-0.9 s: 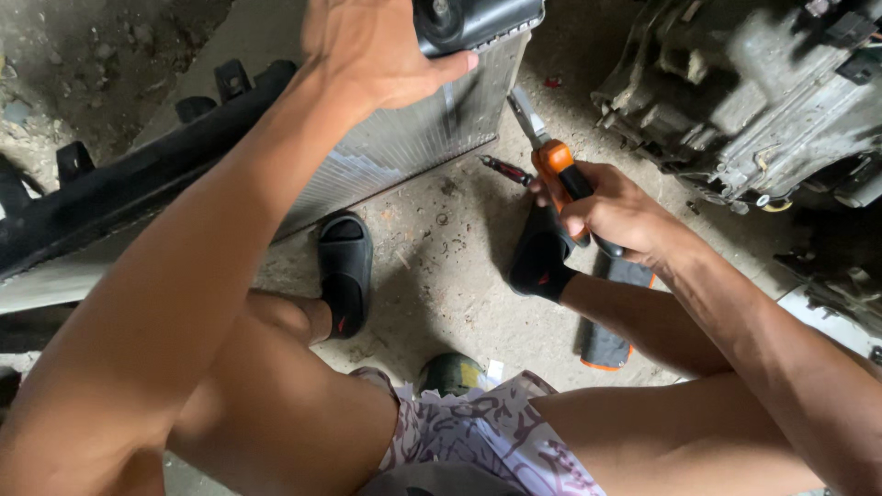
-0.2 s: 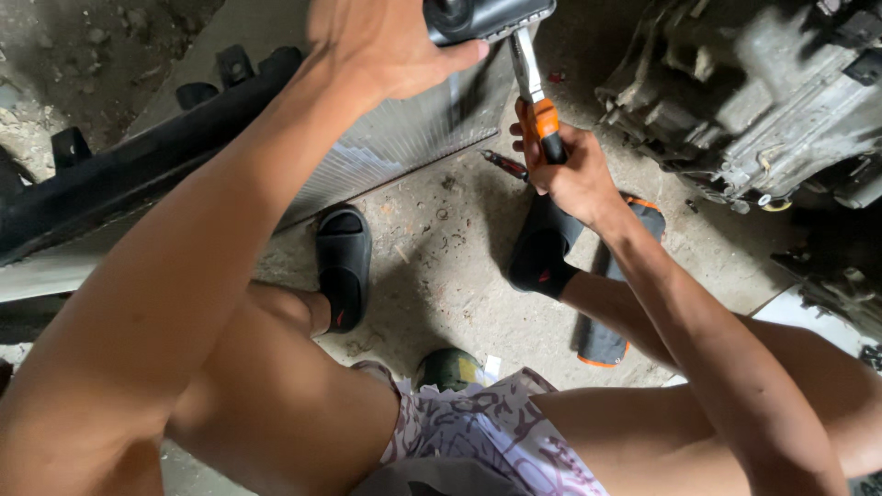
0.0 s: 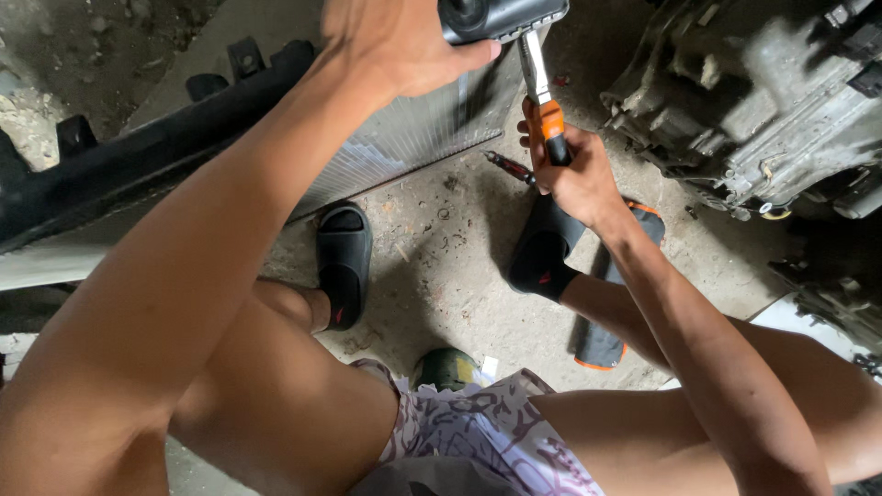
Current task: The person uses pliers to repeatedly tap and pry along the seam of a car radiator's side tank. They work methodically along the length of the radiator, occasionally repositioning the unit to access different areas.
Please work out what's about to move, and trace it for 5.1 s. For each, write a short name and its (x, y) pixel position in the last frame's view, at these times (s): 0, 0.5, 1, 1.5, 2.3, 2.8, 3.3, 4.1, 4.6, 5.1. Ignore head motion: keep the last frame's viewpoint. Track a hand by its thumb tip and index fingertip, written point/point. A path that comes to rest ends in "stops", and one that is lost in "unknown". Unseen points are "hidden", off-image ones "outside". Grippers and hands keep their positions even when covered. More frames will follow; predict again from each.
orange-handled pliers: (547, 118) (547, 119) (544, 119) (546, 118) (549, 120) (552, 133) (545, 156) (586, 112) stops
left hand: (487, 60)/(438, 15) (487, 50)/(425, 24) (465, 58)/(422, 15) (469, 59)/(418, 25) unknown
right hand: (538, 175)/(539, 161) (543, 184)/(544, 172) (545, 181)/(546, 171) (539, 176)/(536, 163) (545, 174)/(530, 153) (552, 200)/(533, 153) (556, 221)/(531, 187) (593, 180)/(581, 158) (597, 181)/(587, 167) (597, 178)/(579, 157)

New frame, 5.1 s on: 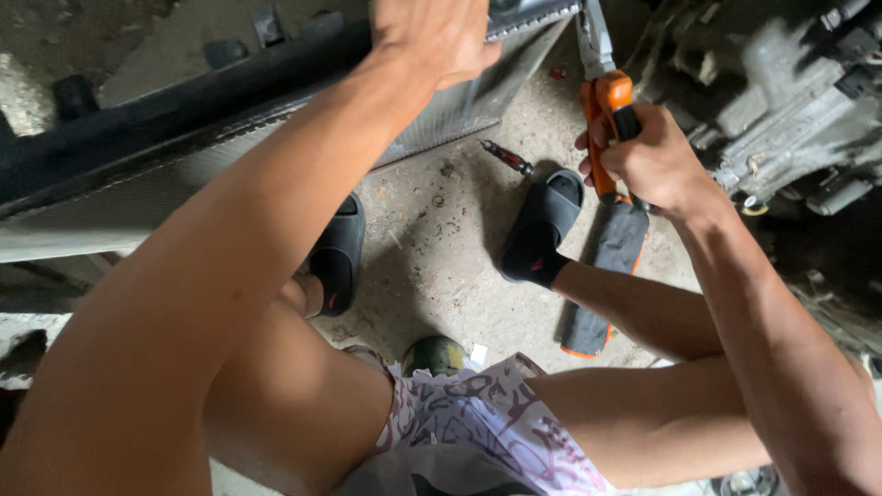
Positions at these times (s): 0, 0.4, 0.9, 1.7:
orange-handled pliers: (609, 96) (567, 149) (572, 137) (606, 147)
car radiator: (296, 113) (296, 112) (352, 80) (453, 23)
right hand: (615, 165)/(597, 145) (582, 212)/(564, 185) (578, 205)/(558, 182) (606, 184)/(590, 153)

